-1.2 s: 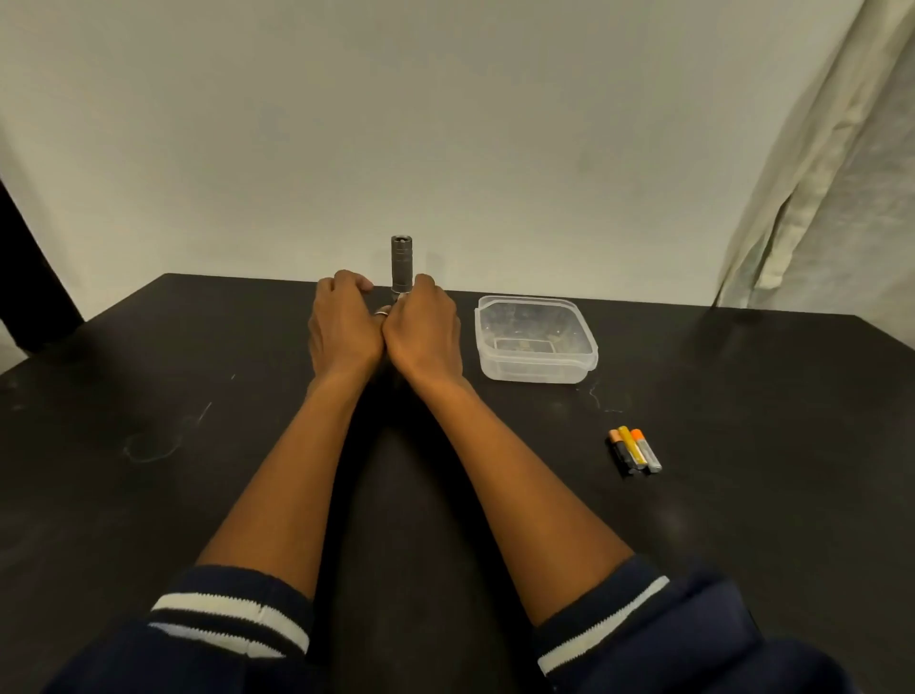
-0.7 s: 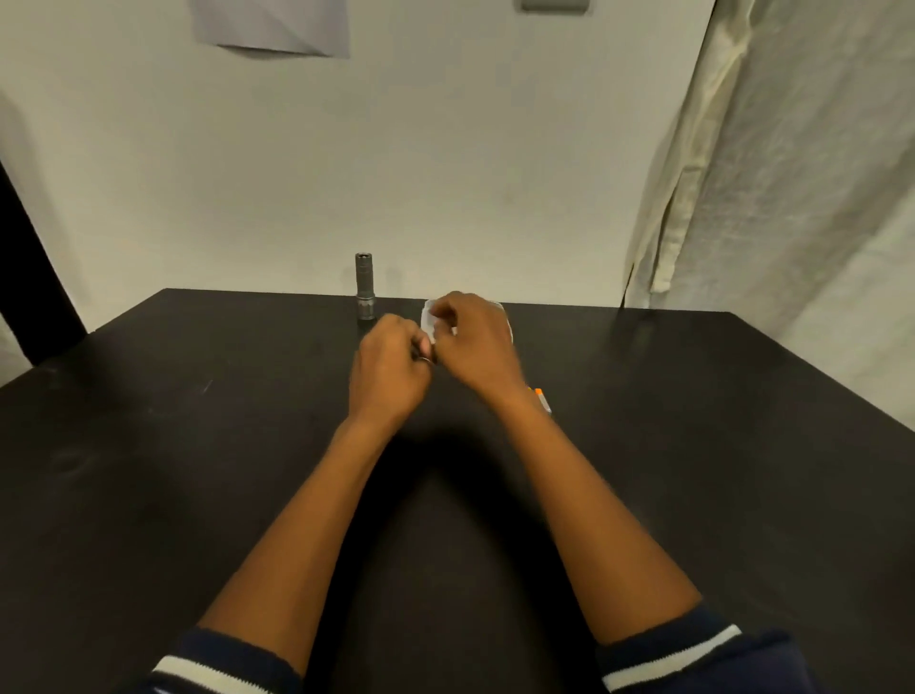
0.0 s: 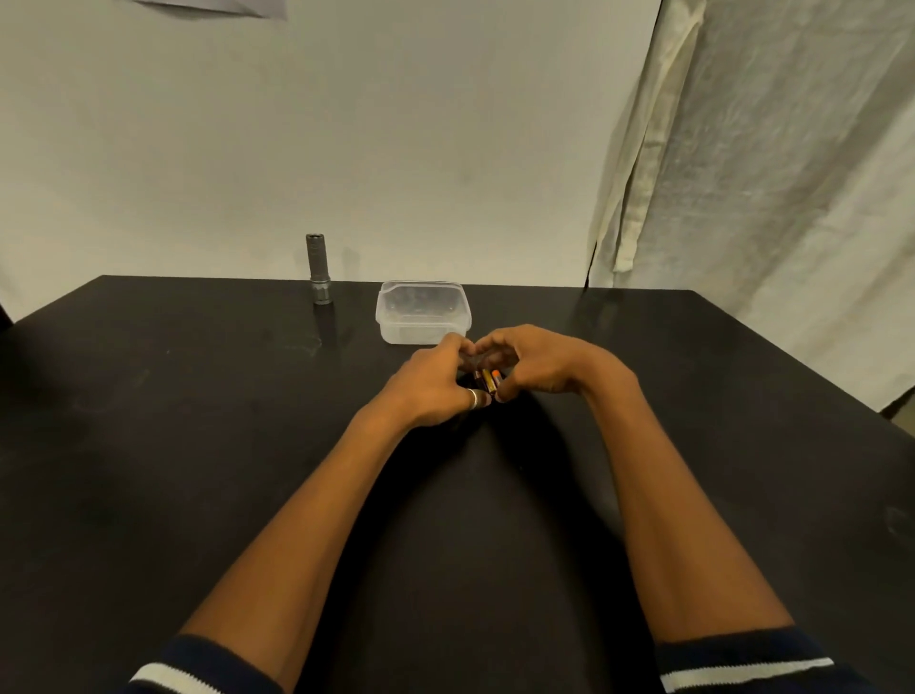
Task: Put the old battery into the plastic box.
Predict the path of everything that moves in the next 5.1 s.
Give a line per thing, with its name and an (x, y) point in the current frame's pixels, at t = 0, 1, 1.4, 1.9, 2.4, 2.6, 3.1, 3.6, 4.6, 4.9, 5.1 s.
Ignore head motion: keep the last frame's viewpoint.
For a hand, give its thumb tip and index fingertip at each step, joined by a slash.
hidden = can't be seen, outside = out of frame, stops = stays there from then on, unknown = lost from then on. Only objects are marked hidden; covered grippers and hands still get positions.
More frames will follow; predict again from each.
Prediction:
black and copper battery: (479, 379) (439, 313) (421, 283) (414, 294) (406, 307) (406, 307) (406, 307) (406, 307) (406, 307) (406, 307) hidden
yellow battery: (489, 381) (464, 309) (437, 280) (430, 319) (423, 318) stops
silver battery with orange tip: (499, 379) (499, 379) (499, 379) (499, 379) (499, 379) (499, 379) (499, 379) (499, 379) (495, 372) (427, 301) (422, 319)
left hand: (490, 400)/(474, 352) (446, 325)/(447, 315) (419, 281)/(417, 264) (403, 320)/(423, 318) (390, 305)/(413, 285) (387, 308)/(400, 278) (390, 312)/(395, 284) stops
right hand: (504, 397)/(476, 357) (467, 303)/(463, 298) (443, 291)/(440, 262) (443, 322)/(428, 310) (435, 323)/(418, 306) (431, 326)/(412, 313) (434, 322)/(424, 310) (428, 319)/(425, 308) (499, 375)/(498, 372) (433, 305)/(424, 297) (429, 317)/(420, 311)

